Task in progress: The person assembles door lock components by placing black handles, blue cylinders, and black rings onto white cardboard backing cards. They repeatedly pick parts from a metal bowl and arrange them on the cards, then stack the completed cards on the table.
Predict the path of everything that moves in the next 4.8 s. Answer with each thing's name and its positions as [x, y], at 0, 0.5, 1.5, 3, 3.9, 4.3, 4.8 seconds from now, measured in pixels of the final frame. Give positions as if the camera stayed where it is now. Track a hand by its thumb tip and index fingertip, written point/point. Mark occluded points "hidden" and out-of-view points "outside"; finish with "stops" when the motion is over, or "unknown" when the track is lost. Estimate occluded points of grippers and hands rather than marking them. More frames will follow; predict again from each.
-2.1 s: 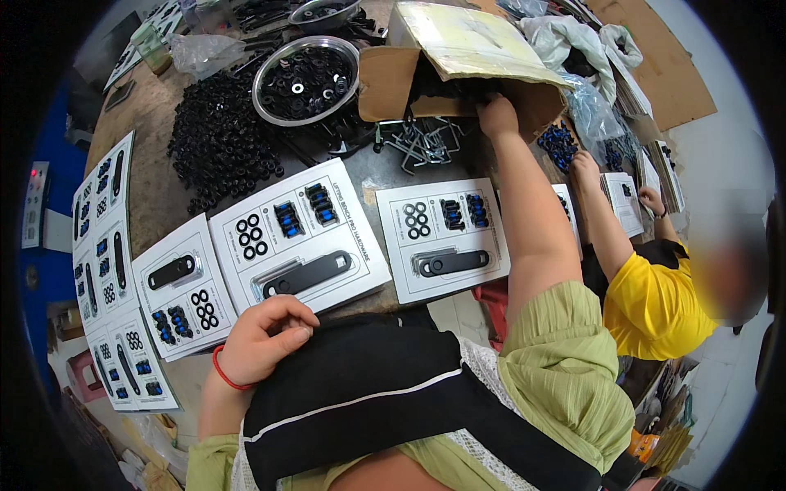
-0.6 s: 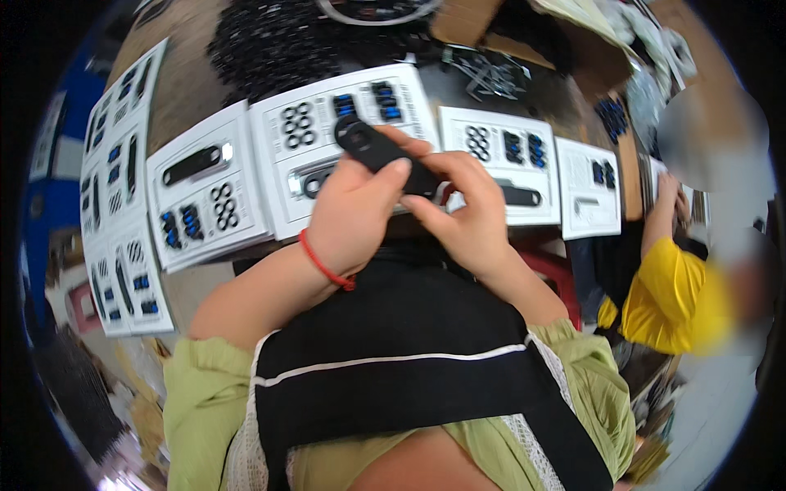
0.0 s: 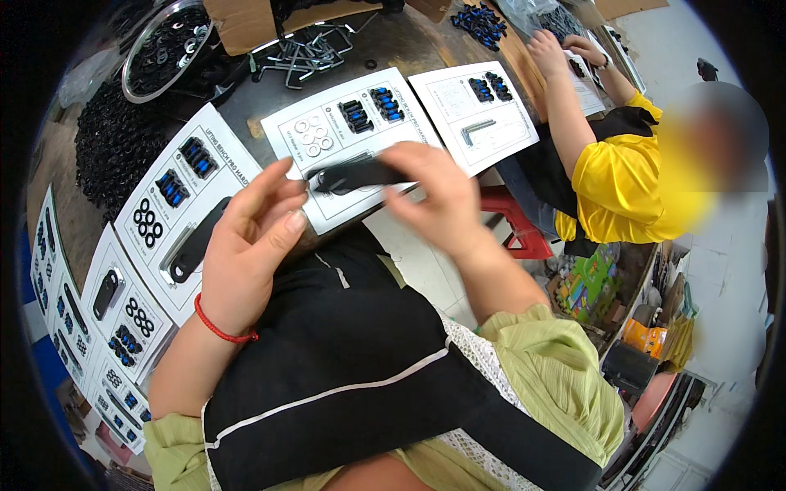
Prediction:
black oblong handle plates: [362, 174] [505, 142] [494, 135] [482, 128] stops
black ring washers: hidden hidden hidden [392, 102] [448, 95] stops
left hand: [291, 215]/[288, 172] [319, 232]/[322, 195] [165, 86]/[167, 78] [378, 111]/[374, 101] [426, 80]/[416, 75] [426, 92]/[427, 76] [422, 98]/[423, 84]
right hand: [395, 188]/[392, 154] [521, 153]/[519, 134] [508, 140]/[504, 117] [392, 111]/[393, 103] [466, 114]/[466, 116] [464, 105]/[463, 102] [453, 103]/[453, 97]

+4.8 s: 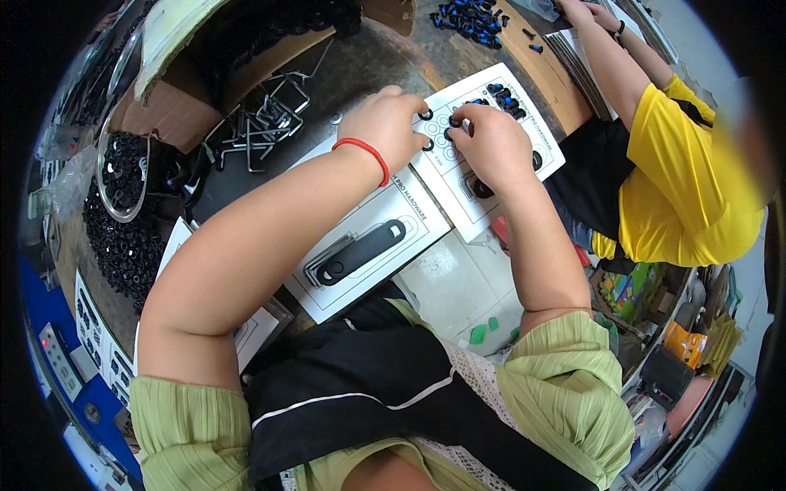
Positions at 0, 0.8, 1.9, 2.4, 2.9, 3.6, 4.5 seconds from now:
black oblong handle plates: [485, 188] [485, 188] [485, 188] [485, 188] [485, 188] [485, 188] [498, 175]
black ring washers: [452, 128] [448, 128] [430, 136] stops
left hand: [418, 137]/[417, 116] [434, 134]/[428, 128] [126, 182]/[122, 173] [148, 164]/[140, 164] [138, 166]/[139, 173] [350, 231]/[343, 214] [362, 152]/[356, 128]
right hand: [457, 135]/[458, 125] [457, 132]/[453, 125] [476, 155]/[479, 137] [450, 160]/[459, 143] [428, 168]/[434, 151] [396, 209]/[404, 186] [492, 170]/[506, 157]

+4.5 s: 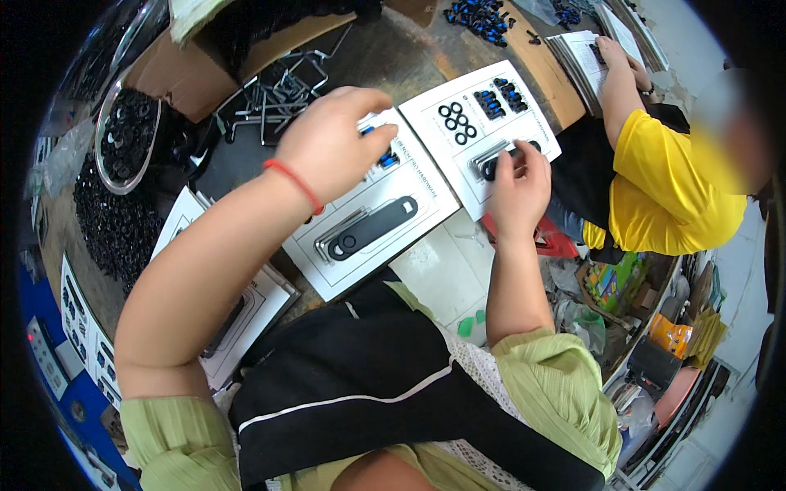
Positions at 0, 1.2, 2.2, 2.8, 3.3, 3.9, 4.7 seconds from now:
black oblong handle plates: [507, 161] [530, 164] [393, 123] [344, 148] [344, 150] [338, 156] [338, 156]
white hardware backing card: [479, 131] [484, 150] [395, 163] [368, 184] [365, 188] [361, 194] [361, 194]
black ring washers: [457, 123] [463, 182] [453, 185] [430, 181] [429, 183] [416, 192] [416, 192]
left hand: [390, 128]/[382, 106] [433, 153]/[430, 159] [441, 291]/[439, 232] [462, 293]/[437, 234] [457, 277]/[436, 233] [435, 318]/[439, 278] [238, 437]/[217, 400]
right hand: [501, 157]/[514, 145] [542, 170]/[540, 141] [415, 91]/[377, 82] [356, 106]/[320, 118] [353, 105]/[321, 115] [384, 88]/[363, 80] [255, 240]/[235, 233]

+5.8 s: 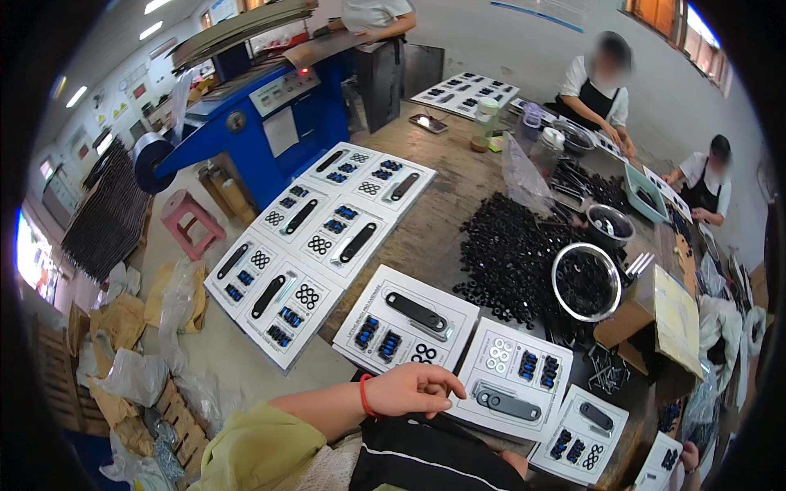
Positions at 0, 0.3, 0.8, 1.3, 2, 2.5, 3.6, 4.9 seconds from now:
left hand: [444, 406]/[462, 395] [451, 415]/[469, 406] [485, 456]/[503, 444] [497, 458]/[509, 446] [506, 445]/[514, 432] [508, 442]/[518, 432] [527, 382]/[539, 371] [532, 399]/[535, 381]
right hand: [495, 446]/[501, 454] [480, 452]/[492, 464] [493, 456]/[493, 468] [614, 451]/[615, 450] [642, 352]/[644, 348] [654, 364]/[656, 365] [541, 439]/[550, 436] [520, 424]/[531, 413]

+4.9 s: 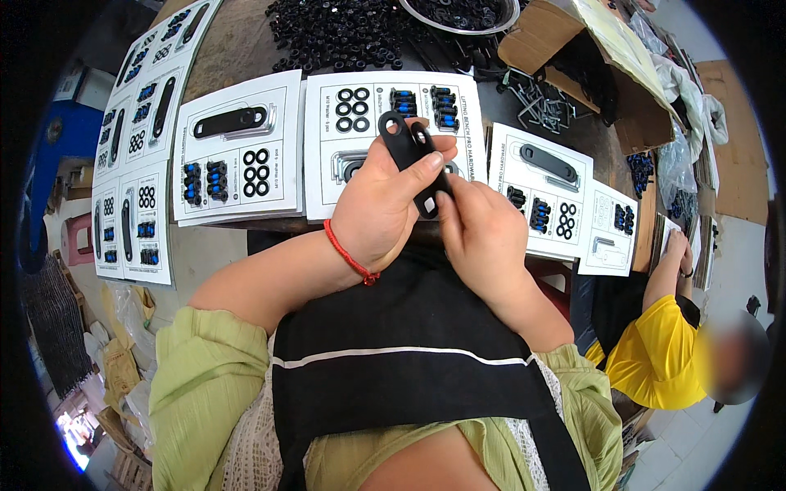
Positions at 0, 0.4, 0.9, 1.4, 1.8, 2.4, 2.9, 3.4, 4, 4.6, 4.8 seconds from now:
black oblong handle plates: [413, 163] [415, 167] [430, 179] [613, 261] [607, 254] hidden hidden [604, 254] stops
black ring washers: hidden hidden hidden hidden hidden hidden hidden [618, 122] [603, 208] stops
left hand: [431, 155]/[429, 128] [408, 162]/[419, 126] [452, 193]/[461, 133] [510, 254]/[498, 156] [517, 251]/[509, 173] [463, 251]/[488, 210] [355, 217]/[382, 172] [373, 180]/[409, 138] [448, 6]/outside outside outside
right hand: [437, 202]/[446, 180] [421, 222]/[446, 177] [448, 213]/[464, 178] [612, 274]/[620, 260] [613, 270]/[615, 252] [583, 160]/[584, 144] [479, 16]/[475, 17] [615, 134]/[616, 122] [604, 208]/[607, 206] [630, 254]/[630, 256] [628, 237]/[629, 238]

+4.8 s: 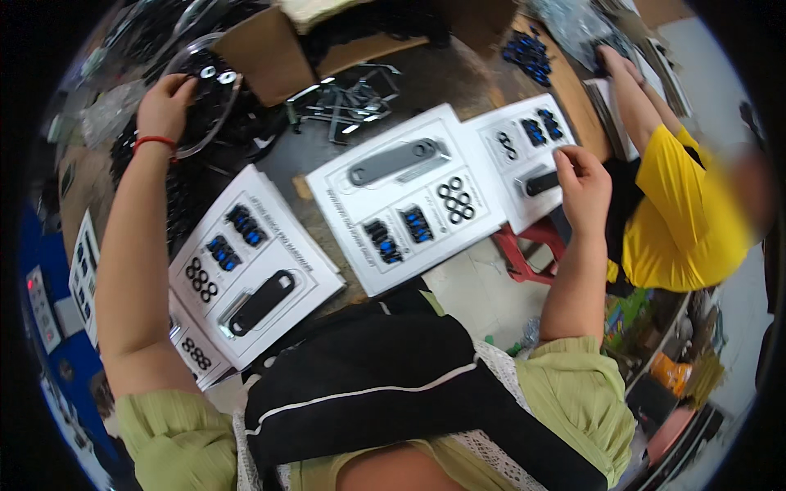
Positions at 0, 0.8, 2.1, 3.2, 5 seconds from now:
left hand: [196, 79]/[194, 79] [476, 125]/[468, 121] [497, 132]/[506, 125] [196, 91]/[192, 97] [485, 127]/[482, 111]
right hand: [558, 157]/[561, 154] [539, 157]/[536, 153] [509, 150]/[515, 149] [540, 166]/[541, 165] [554, 206]/[558, 205]

